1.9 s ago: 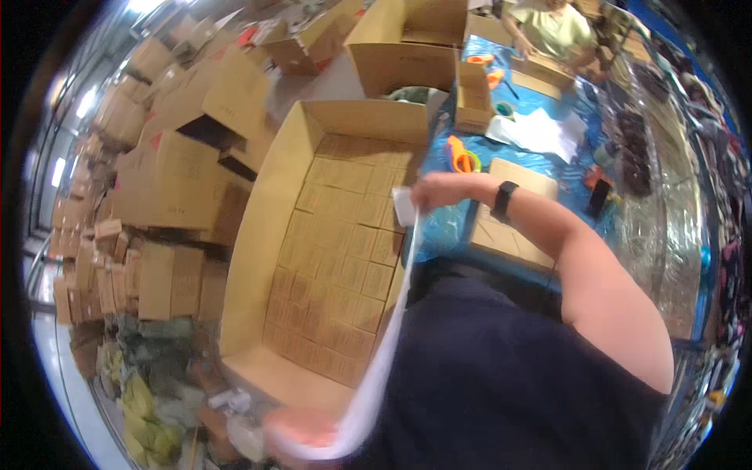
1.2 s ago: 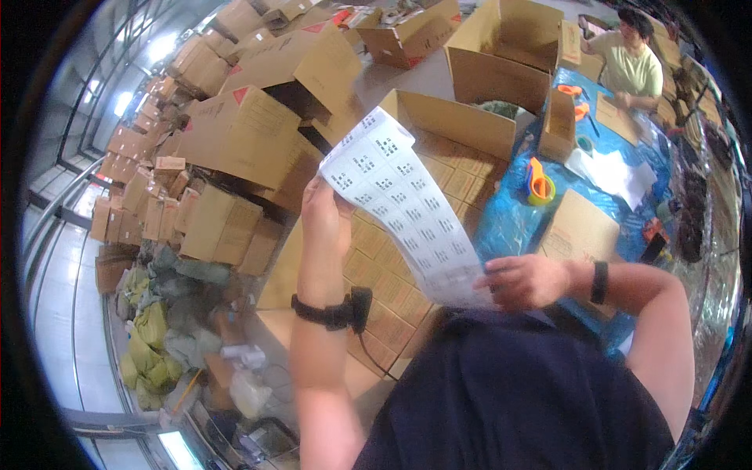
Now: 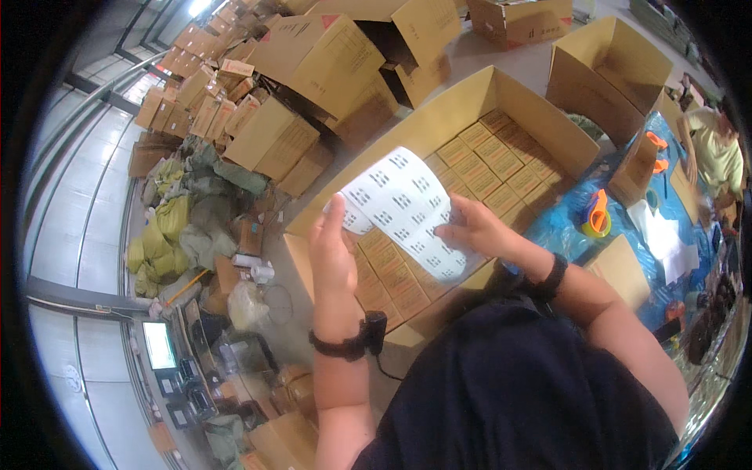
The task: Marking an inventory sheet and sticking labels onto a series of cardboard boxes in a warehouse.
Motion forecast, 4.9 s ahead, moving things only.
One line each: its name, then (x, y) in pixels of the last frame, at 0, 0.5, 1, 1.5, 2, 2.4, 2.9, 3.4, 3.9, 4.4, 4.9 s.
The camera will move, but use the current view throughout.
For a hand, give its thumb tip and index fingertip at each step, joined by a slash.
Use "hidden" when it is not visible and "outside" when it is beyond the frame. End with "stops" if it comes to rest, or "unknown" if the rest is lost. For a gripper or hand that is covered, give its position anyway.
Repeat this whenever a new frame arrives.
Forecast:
white label sheet strip: (402, 209) (408, 219) (402, 226) (396, 219) (403, 222) (401, 228) (408, 233) (387, 255) (396, 240) (419, 217) (429, 223)
left hand: (334, 197)/(356, 193) (352, 206)/(380, 202) (347, 215)/(373, 207) (357, 227)/(374, 213) (398, 238)/(370, 216) (396, 235)/(357, 210) (403, 235)/(382, 211) (388, 264)/(379, 246) (399, 251)/(392, 240) (425, 226)/(417, 220) (433, 222)/(428, 214)
right hand: (435, 233)/(436, 220) (447, 239)/(443, 217) (454, 241)/(431, 190) (420, 224)/(424, 211) (409, 207)/(405, 197) (426, 224)/(423, 211) (428, 223)/(429, 222) (409, 245)/(401, 233) (419, 236)/(411, 226) (428, 213)/(414, 199) (432, 211)/(416, 190)

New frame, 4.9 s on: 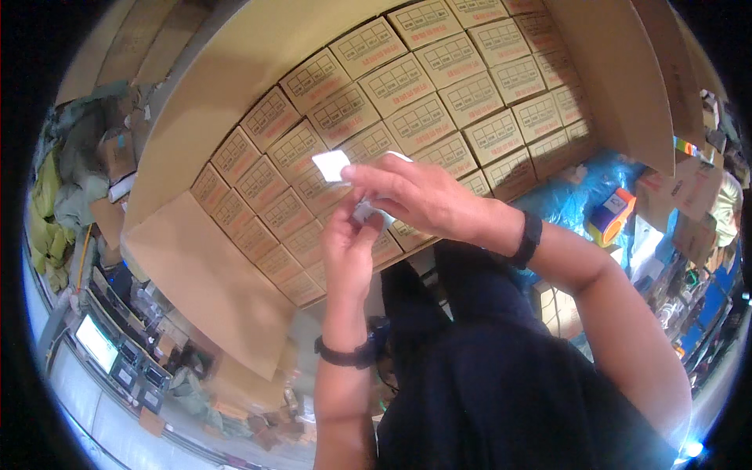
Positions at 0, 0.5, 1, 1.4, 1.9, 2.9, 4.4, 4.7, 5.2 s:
white label sheet strip: (371, 213) (388, 199) (394, 216) (384, 193) (334, 249) (285, 315) (300, 290) (295, 290) (304, 289)
small white printed label: (394, 157) (453, 105) (471, 97) stops
small white printed label: hidden (476, 85) (519, 81) stops
small white printed label: (331, 166) (499, 63) (566, 61) (554, 73) stops
small white printed label: hidden hidden hidden hidden hidden (242, 304) (369, 157) stops
left hand: (380, 215)/(367, 183) (346, 201)/(360, 188) (382, 238)/(368, 208) (383, 216)/(358, 188) (331, 265)/(320, 245) (292, 310)/(286, 294) (298, 304)/(284, 286) (300, 304)/(284, 284) (302, 292)/(294, 277)
right hand: (383, 206)/(348, 171) (462, 121)/(487, 82) (543, 67)/(566, 59) (472, 131)/(478, 94) (360, 236)/(346, 224) (285, 307)/(251, 300) (337, 218)/(342, 189) (312, 282)/(298, 270) (316, 293)/(296, 288)

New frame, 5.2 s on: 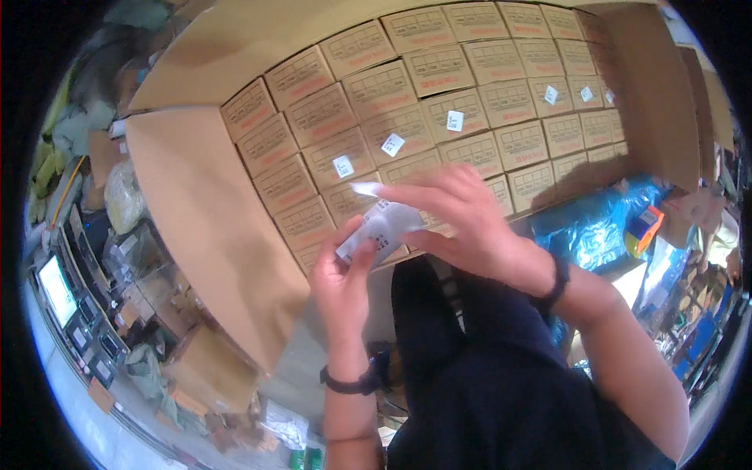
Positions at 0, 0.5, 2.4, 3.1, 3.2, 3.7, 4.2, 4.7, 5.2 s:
white label sheet strip: (381, 230) (385, 239) (488, 145) (537, 127) (532, 127) (499, 138) (496, 140) (488, 134) (492, 132)
small white printed label: hidden (491, 106) (509, 101) stops
small white printed label: (365, 188) (519, 68) (299, 183) stops
left hand: (369, 239)/(354, 221) (351, 243)/(353, 222) (485, 171)/(454, 132) (535, 146)/(507, 114) (533, 146)/(505, 115) (498, 144)/(480, 130) (490, 153)/(474, 136) (483, 151)/(462, 133) (487, 153)/(465, 125)
right hand: (406, 234)/(390, 214) (498, 126)/(509, 102) (519, 148)/(508, 113) (565, 132)/(557, 113) (564, 135)/(558, 116) (545, 151)/(551, 133) (528, 149)/(538, 132) (516, 152)/(523, 113) (507, 129)/(523, 66)

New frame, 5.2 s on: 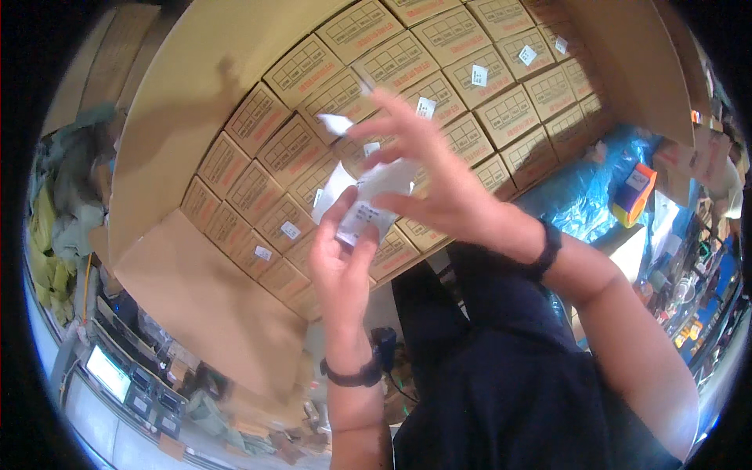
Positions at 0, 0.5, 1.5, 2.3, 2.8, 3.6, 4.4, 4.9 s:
white label sheet strip: (369, 204) (413, 165) (382, 240) (291, 264) (274, 317) (262, 316) (288, 309) (279, 292)
small white printed label: hidden hidden hidden hidden hidden (256, 330) (360, 87) (348, 109)
left hand: (375, 222)/(354, 190) (388, 202)/(381, 182) (378, 268)/(355, 249) (305, 289)/(290, 269) (282, 333)/(274, 312) (290, 338)/(272, 313) (293, 332)/(276, 314) (297, 315)/(277, 291)
right hand: (384, 195)/(369, 119) (417, 207)/(393, 187) (483, 21)/(493, 5) (333, 259)/(306, 242) (307, 310)/(291, 314) (290, 347)/(247, 357) (348, 96)/(365, 65) (310, 289)/(289, 263)

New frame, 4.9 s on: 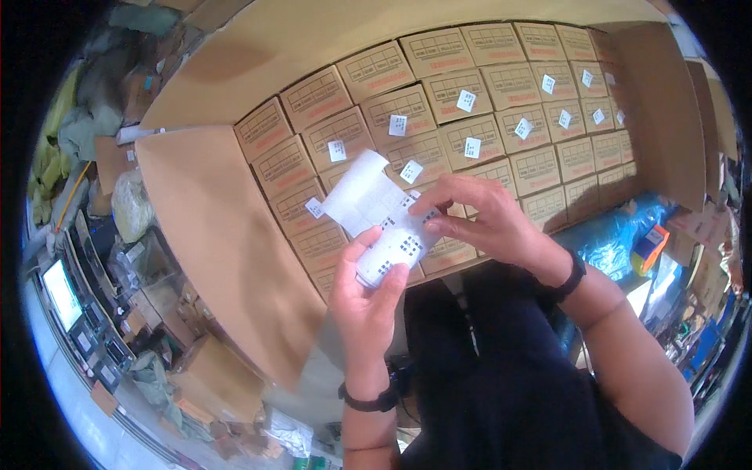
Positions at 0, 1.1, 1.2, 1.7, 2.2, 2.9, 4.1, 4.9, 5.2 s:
white label sheet strip: (383, 230) (455, 207) (459, 211) (391, 293) (331, 300) (449, 162) (577, 92) (561, 95) (555, 82)
small white printed label: hidden hidden hidden (359, 125) (288, 171) stops
left hand: (399, 263)/(371, 233) (456, 240)/(441, 220) (445, 239)/(434, 219) (389, 315)/(377, 298) (339, 323)/(321, 304) (437, 170)/(384, 142) (576, 106)/(557, 86) (552, 98)/(532, 87) (544, 95)/(520, 83)
right hand: (429, 234)/(417, 198) (495, 230)/(486, 215) (503, 211)/(506, 189) (382, 119)/(380, 109) (323, 247)/(326, 229) (497, 164)/(479, 108) (596, 106)/(595, 91) (571, 92)/(573, 61) (580, 104)/(585, 59)

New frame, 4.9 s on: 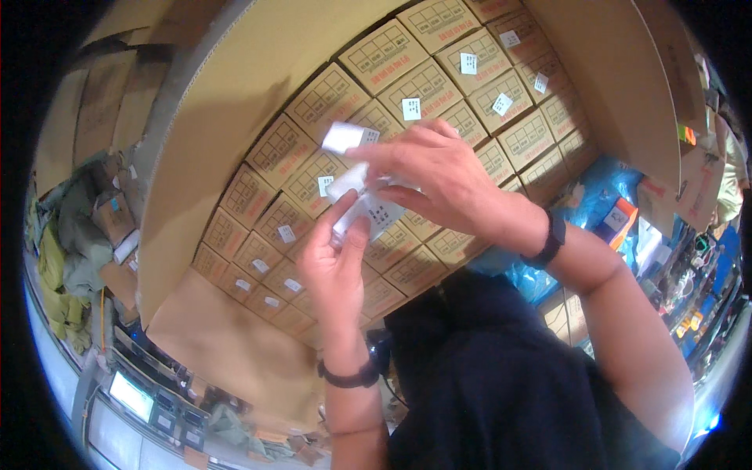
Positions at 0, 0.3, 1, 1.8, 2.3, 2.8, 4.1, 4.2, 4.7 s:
white label sheet strip: (369, 208) (356, 195) (343, 244) (320, 243) (280, 325) (277, 363) (292, 343) (295, 337) (304, 333)
small white printed label: (342, 137) (363, 79) (396, 5) (486, 10) stops
small white printed label: hidden hidden hidden hidden hidden hidden (269, 256) (307, 143) (331, 113)
small white printed label: hidden hidden hidden hidden hidden hidden (266, 216) (333, 105) (300, 142)
small white printed label: hidden hidden hidden hidden hidden hidden (268, 195) (340, 85) (294, 108)
left hand: (360, 217)/(349, 194) (353, 215)/(338, 192) (327, 267)/(323, 250) (329, 280)/(298, 254) (293, 345)/(276, 325) (286, 377)/(274, 366) (277, 371)/(277, 345) (281, 364)/(278, 343) (297, 357)/(287, 343)
right hand: (385, 190)/(359, 165) (394, 210)/(365, 165) (403, 49)/(406, 11) (385, 147)/(378, 114) (303, 320)/(287, 308) (298, 377)/(280, 377) (291, 248)/(291, 197) (321, 136)/(343, 83) (295, 144)/(292, 113)

